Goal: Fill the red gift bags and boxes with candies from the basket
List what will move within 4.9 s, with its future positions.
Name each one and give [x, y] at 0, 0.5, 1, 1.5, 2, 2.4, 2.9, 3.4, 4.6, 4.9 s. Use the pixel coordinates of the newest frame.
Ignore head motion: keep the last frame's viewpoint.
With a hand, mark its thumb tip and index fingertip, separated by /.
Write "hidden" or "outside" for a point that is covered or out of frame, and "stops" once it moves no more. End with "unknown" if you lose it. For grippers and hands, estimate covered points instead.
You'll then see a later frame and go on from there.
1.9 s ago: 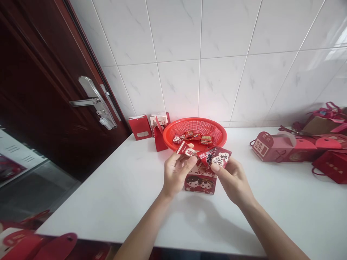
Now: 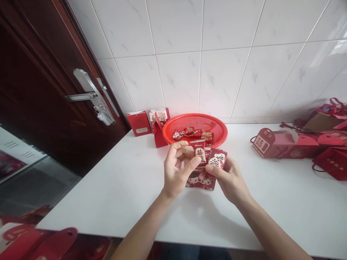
red candy with cream label: [199, 152] [196, 156] [195, 158] [194, 159] [196, 154] [195, 154] [194, 158] [194, 155] [199, 157] [198, 158]
bunch of dark red snack packets: [216, 160] [216, 161] [215, 162] [214, 163] [219, 161] [219, 160] [216, 186] [221, 169] [223, 172] [221, 175]
left hand: [200, 157]/[188, 147] [199, 153]/[196, 154] [196, 155]/[185, 144] [195, 155]/[187, 146] [204, 159]/[203, 159] [203, 159]/[204, 157] [197, 154]/[190, 145] [195, 155]/[190, 138] [197, 158]/[197, 144] [196, 158]/[196, 144]
right hand: [205, 165]/[204, 157] [203, 166]/[206, 159] [202, 168]/[205, 160] [201, 168]/[205, 163] [205, 164]/[208, 158] [206, 163]/[208, 158] [206, 176]/[206, 176] [205, 166]/[212, 163] [206, 170]/[211, 165] [204, 173]/[210, 166]

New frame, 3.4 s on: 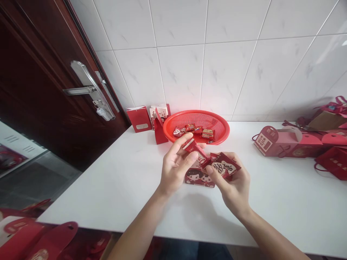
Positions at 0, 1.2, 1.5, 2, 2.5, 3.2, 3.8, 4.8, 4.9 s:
red candy with cream label: [196, 152] [201, 154] [201, 155] [199, 157] [202, 155] [202, 155] [200, 154] [198, 161] [198, 163]
bunch of dark red snack packets: [223, 167] [226, 170] [224, 173] [220, 175] [226, 172] [226, 170] [225, 170] [230, 138] [219, 135]
left hand: [197, 152]/[192, 134] [200, 155]/[199, 141] [198, 155]/[198, 141] [195, 154]/[195, 140] [204, 166]/[207, 150] [205, 166]/[206, 154] [204, 160]/[204, 151] [196, 156]/[200, 166] [197, 157]/[202, 165]
right hand: [208, 164]/[214, 161] [208, 167]/[214, 162] [206, 171]/[212, 164] [202, 175]/[211, 169] [208, 171]/[215, 165] [208, 169]/[214, 162] [208, 167]/[215, 164] [226, 129]/[222, 137] [214, 129]/[213, 136]

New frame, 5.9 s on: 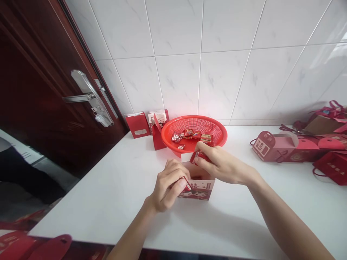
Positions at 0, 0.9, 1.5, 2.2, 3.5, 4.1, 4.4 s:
red candy with cream label: [187, 185] [183, 162] [193, 152] [195, 156] [181, 160] stops
open gift bag with cartoon couple: [198, 184] [192, 187] stops
left hand: [183, 178]/[186, 189] [181, 154]/[184, 166] [189, 142]/[191, 155] [190, 152]/[196, 156] [179, 160]/[179, 168] [172, 162]/[184, 158] [174, 158]/[183, 161]
right hand: [197, 159]/[205, 161] [192, 170]/[193, 175] [193, 163]/[198, 159] [200, 161]/[201, 161] [188, 170]/[194, 173] [187, 170]/[190, 173] [186, 170]/[191, 174]

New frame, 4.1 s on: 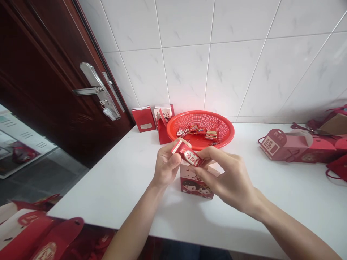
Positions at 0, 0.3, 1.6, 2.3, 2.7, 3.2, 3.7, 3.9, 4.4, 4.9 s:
red candy with cream label: [188, 155] [188, 154] [196, 164] [219, 190] [222, 196] [217, 194] [172, 164] [163, 150] [165, 158] [168, 165]
left hand: [181, 154]/[191, 152] [182, 151]/[190, 155] [185, 151]/[196, 151] [220, 207]/[222, 179] [220, 208]/[213, 182] [215, 204]/[208, 183] [168, 173]/[167, 156] [160, 155]/[158, 142] [163, 155]/[168, 156] [167, 158]/[171, 163]
right hand: [194, 164]/[197, 166] [193, 164]/[198, 168] [196, 177]/[205, 193] [219, 210]/[216, 221] [221, 215]/[221, 229] [215, 213]/[216, 225] [236, 183]/[233, 194] [235, 152]/[234, 159] [209, 136]/[209, 134] unknown

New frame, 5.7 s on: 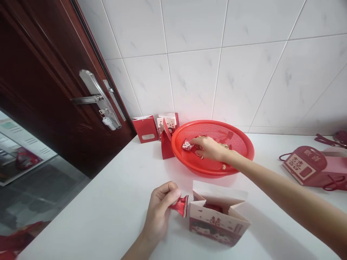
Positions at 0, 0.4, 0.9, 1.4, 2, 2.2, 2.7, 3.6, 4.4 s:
red candy with cream label: [179, 205] [165, 197] [166, 221] [178, 252] outside hidden hidden hidden hidden
open gift bag with cartoon couple: [216, 219] [216, 219] [216, 219] [216, 219] [224, 229] [231, 253] [228, 246] [224, 232] [223, 212]
dark red packet with white label: [198, 152] [208, 149] [239, 181] [243, 198] [236, 215] [260, 256] outside hidden hidden
left hand: [180, 187]/[170, 205] [169, 181]/[167, 187] [174, 206]/[166, 192] [203, 194]/[205, 201] [213, 236]/[213, 222] outside/[222, 238] outside/[225, 224] [225, 258]/[232, 215] [210, 222]/[217, 206]
right hand: [198, 152]/[189, 150] [214, 142]/[220, 142] [231, 160]/[238, 155] [230, 175]/[228, 174] [233, 195]/[235, 209] [252, 227]/[256, 249] outside [259, 241]/outside [220, 138]/[217, 139]

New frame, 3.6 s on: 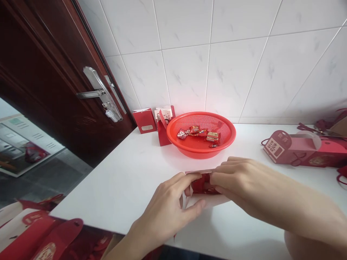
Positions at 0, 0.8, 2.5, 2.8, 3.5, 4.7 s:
red candy with cream label: hidden hidden hidden hidden [172, 180] [181, 154]
open gift bag with cartoon couple: [202, 189] [203, 177] hidden [202, 176] [198, 177] [198, 177]
dark red and black candy: hidden hidden hidden [200, 138] [205, 118] [200, 129]
left hand: [199, 200]/[206, 175] [191, 181]/[197, 172] unknown
right hand: [218, 184]/[219, 199] [209, 126]/[207, 127] [210, 145]/[201, 141] [204, 140]/[203, 143] [210, 119]/[205, 118] [204, 143]/[198, 119]

